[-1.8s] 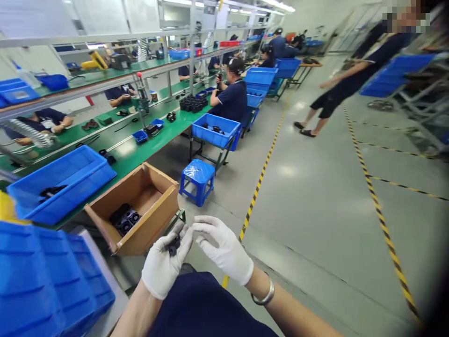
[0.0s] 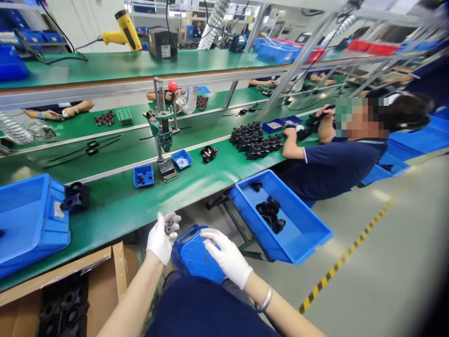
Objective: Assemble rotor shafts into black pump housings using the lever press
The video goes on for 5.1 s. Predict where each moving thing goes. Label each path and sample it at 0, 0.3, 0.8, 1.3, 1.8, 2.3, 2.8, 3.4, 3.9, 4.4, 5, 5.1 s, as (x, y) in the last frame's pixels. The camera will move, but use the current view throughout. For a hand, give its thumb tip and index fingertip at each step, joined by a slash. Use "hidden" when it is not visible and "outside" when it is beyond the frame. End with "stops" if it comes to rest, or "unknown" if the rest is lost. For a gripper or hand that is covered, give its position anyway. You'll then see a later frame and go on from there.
bunch of small black bushings: (169, 226) (179, 210) (150, 192) (150, 185) (163, 186) (167, 189) (168, 189) (168, 188) stops
left hand: (164, 214)/(174, 216) (172, 206)/(177, 201) (152, 195)/(150, 189) (157, 182)/(152, 182) (164, 188)/(160, 184) (163, 191)/(163, 186) (163, 192)/(164, 186) (163, 190)/(163, 185) (169, 191)/(167, 184) (168, 189)/(168, 184) (171, 186)/(169, 185) (172, 186)/(169, 185)
right hand: (207, 242)/(201, 239) (219, 219)/(213, 221) (182, 195)/(180, 196) (164, 185)/(159, 180) (168, 189)/(166, 185) (169, 194)/(165, 188) (169, 194)/(165, 189) (170, 193)/(166, 187) (171, 193)/(168, 190) (170, 191)/(170, 190) (172, 186)/(171, 188) (171, 186)/(171, 187)

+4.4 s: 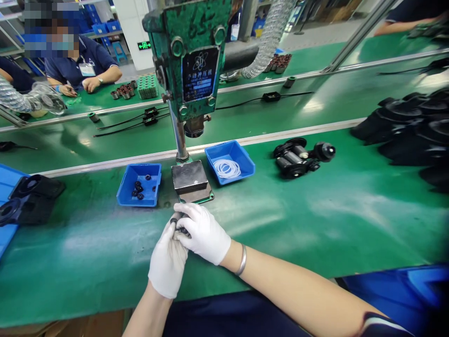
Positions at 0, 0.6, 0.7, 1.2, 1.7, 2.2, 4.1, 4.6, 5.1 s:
bunch of small black bushings: (178, 226) (176, 227) (175, 226) (175, 227) (147, 211) (149, 180) (145, 195) stops
left hand: (173, 225)/(176, 211) (178, 227)/(175, 217) (180, 228)/(176, 217) (184, 225)/(179, 216) (154, 206)/(151, 199) (153, 183)/(157, 176) (131, 190)/(136, 178) (124, 200)/(117, 181) (214, 232)/(223, 217)
right hand: (178, 232)/(178, 230) (182, 221)/(180, 225) (181, 221)/(180, 225) (188, 209)/(181, 221) (189, 207)/(181, 220) (189, 206)/(181, 216) (184, 210)/(182, 223) (183, 226)/(184, 232) (321, 138)/(332, 130)

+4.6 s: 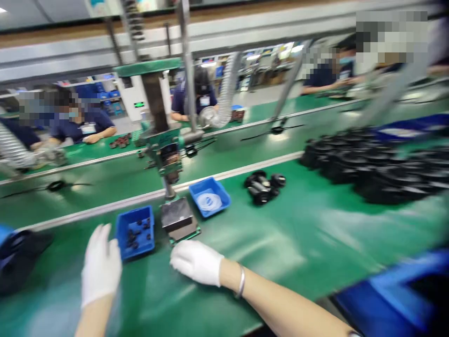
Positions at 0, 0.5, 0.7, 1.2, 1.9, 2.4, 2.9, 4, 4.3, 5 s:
rotor shaft with black impeller: (277, 181) (273, 181) (271, 181) (273, 178) (225, 241) (220, 241) (195, 252) (191, 255) (193, 263) (183, 274)
left hand: (116, 242)/(111, 224) (202, 267)/(207, 249) (221, 273)/(226, 258) (218, 273)/(227, 264) (190, 221)/(183, 200) (194, 217)/(188, 199) (193, 263)/(196, 252) (186, 264)/(186, 253) (189, 270)/(189, 265) (168, 268)/(169, 271)
right hand: (171, 263)/(174, 271) (271, 174)/(276, 167) (264, 175)/(267, 174) (274, 170)/(274, 167) (217, 229)/(214, 224) (214, 230)/(210, 226) (203, 239)/(192, 236) (208, 253)/(198, 239) (208, 272)/(196, 254) (190, 277)/(184, 270)

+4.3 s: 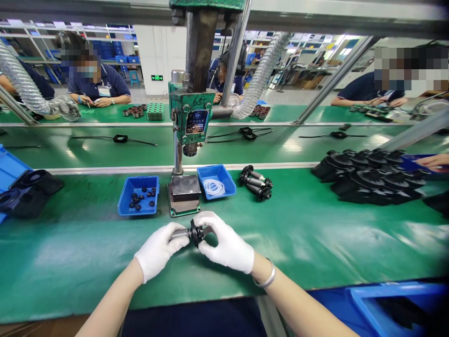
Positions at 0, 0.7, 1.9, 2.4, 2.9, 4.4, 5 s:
rotor shaft with black impeller: (191, 233) (178, 240) (186, 219) (186, 217) (183, 226) stops
small black bushing: hidden hidden (137, 202) (158, 225) (161, 226) stops
left hand: (187, 237)/(186, 234) (165, 233)/(165, 235) (147, 198)/(146, 197) (164, 229)/(164, 223) (167, 231)/(160, 223) (161, 221)/(163, 220) (165, 224)/(162, 212)
right hand: (204, 242)/(196, 225) (186, 244)/(182, 236) (193, 225)/(195, 215) (194, 224)/(196, 213) (196, 230)/(196, 218) (197, 237)/(197, 226) (189, 230)/(194, 222)

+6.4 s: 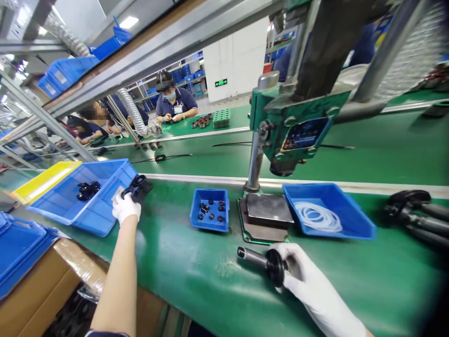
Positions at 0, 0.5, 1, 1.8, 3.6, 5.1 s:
rotor shaft with black impeller: (266, 263) (267, 264) (276, 266) (297, 268) (283, 296) (279, 286)
black pump housing: (131, 194) (145, 212) (185, 247) (228, 280) hidden (284, 307)
small black bushing: (241, 253) (242, 253) (249, 253) (268, 252) hidden hidden
left hand: (137, 201)/(131, 193) (151, 215)/(145, 211) (190, 257)/(175, 230) (232, 280)/(230, 277) unknown
right hand: (271, 266)/(280, 262) (274, 267)/(280, 261) (287, 271)/(291, 261) (320, 286)/(316, 264) (291, 312)/(280, 288) (346, 317)/(318, 278)

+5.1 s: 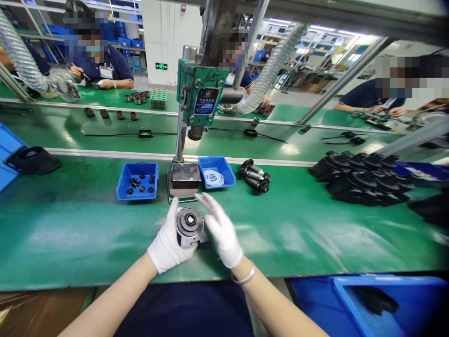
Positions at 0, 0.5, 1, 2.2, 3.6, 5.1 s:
rotor shaft with black impeller: (189, 221) (194, 219) (204, 242) (200, 212) (204, 209) (193, 213)
black pump housing: (190, 231) (194, 229) (203, 251) (201, 220) (204, 219) (194, 222)
left hand: (194, 241)/(174, 197) (198, 239)/(179, 198) (189, 236)/(189, 214) (198, 229)/(188, 197) (191, 214)/(194, 214) (200, 232)/(199, 196)
right hand: (218, 220)/(209, 206) (225, 217)/(211, 215) (209, 233)/(203, 218) unknown

